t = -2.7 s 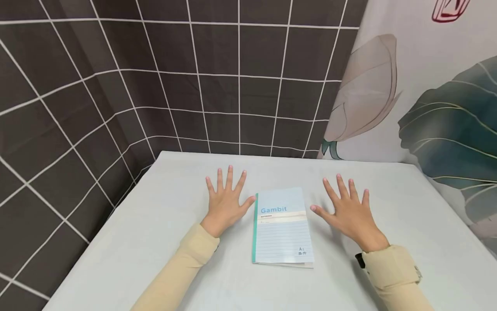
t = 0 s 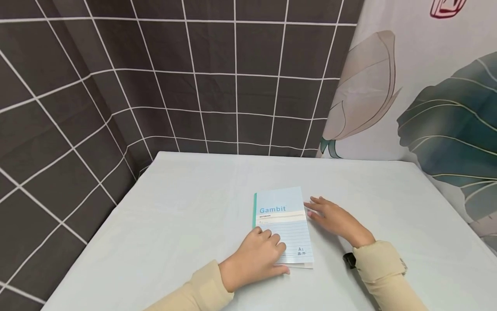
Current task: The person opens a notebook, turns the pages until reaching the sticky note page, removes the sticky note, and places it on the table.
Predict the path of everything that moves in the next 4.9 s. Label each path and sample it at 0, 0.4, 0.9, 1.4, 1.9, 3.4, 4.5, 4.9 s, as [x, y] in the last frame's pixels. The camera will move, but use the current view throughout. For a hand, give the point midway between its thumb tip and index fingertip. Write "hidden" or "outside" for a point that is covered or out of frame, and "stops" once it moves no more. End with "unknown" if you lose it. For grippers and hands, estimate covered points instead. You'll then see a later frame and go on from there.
light blue Gambit notebook: [282, 225] [282, 224] [281, 224] [281, 222] [281, 222] [276, 226] [260, 221] [255, 222]
left hand: [286, 264] [285, 261] [287, 261] [285, 258] [282, 256] [252, 238] [240, 243] [251, 255]

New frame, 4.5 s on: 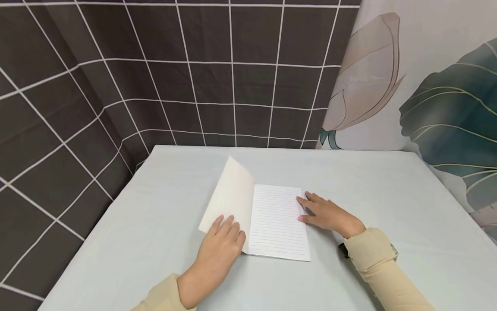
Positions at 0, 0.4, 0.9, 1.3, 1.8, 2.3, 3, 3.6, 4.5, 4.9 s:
left hand: [239, 239] [251, 250] [247, 248] [248, 248] [260, 250] [264, 253] [264, 251] [262, 250] [259, 247] [257, 244]

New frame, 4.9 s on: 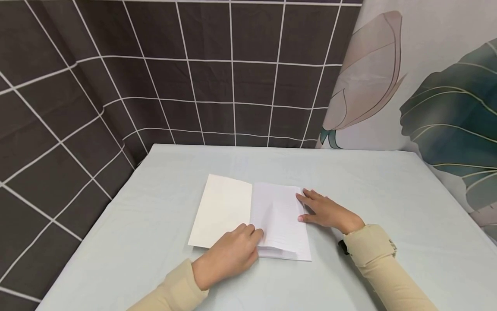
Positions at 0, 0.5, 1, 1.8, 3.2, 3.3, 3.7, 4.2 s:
left hand: [257, 244] [250, 243] [242, 227] [236, 225] [254, 247] [256, 249] [258, 248] [260, 249]

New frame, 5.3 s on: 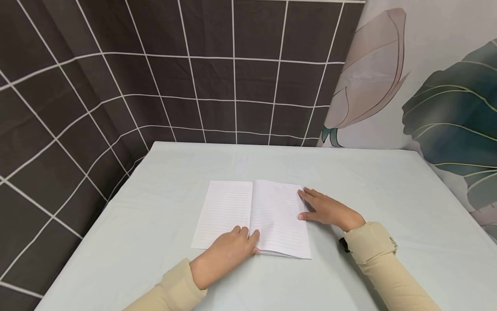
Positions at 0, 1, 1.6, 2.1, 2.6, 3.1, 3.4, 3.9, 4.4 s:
left hand: [260, 245] [260, 246] [268, 246] [268, 247] [266, 246] [265, 243] [257, 242] [246, 244] [243, 240]

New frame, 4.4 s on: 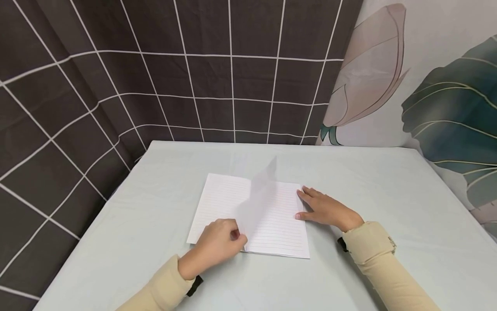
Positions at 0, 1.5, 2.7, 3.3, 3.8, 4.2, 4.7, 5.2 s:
left hand: [241, 241] [247, 245] [264, 248] [265, 248] [265, 247] [265, 246] [261, 245] [267, 249]

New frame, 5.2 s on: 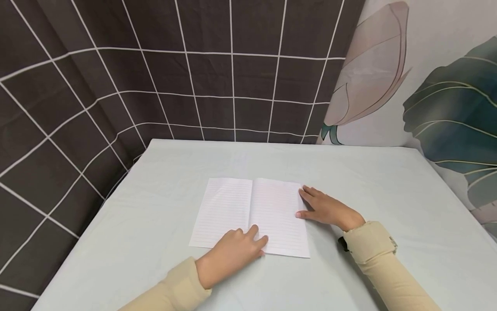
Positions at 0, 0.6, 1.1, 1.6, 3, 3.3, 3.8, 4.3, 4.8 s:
left hand: [267, 249] [260, 253] [256, 247] [249, 240] [234, 229] [238, 235] [257, 242] [262, 242] [266, 240]

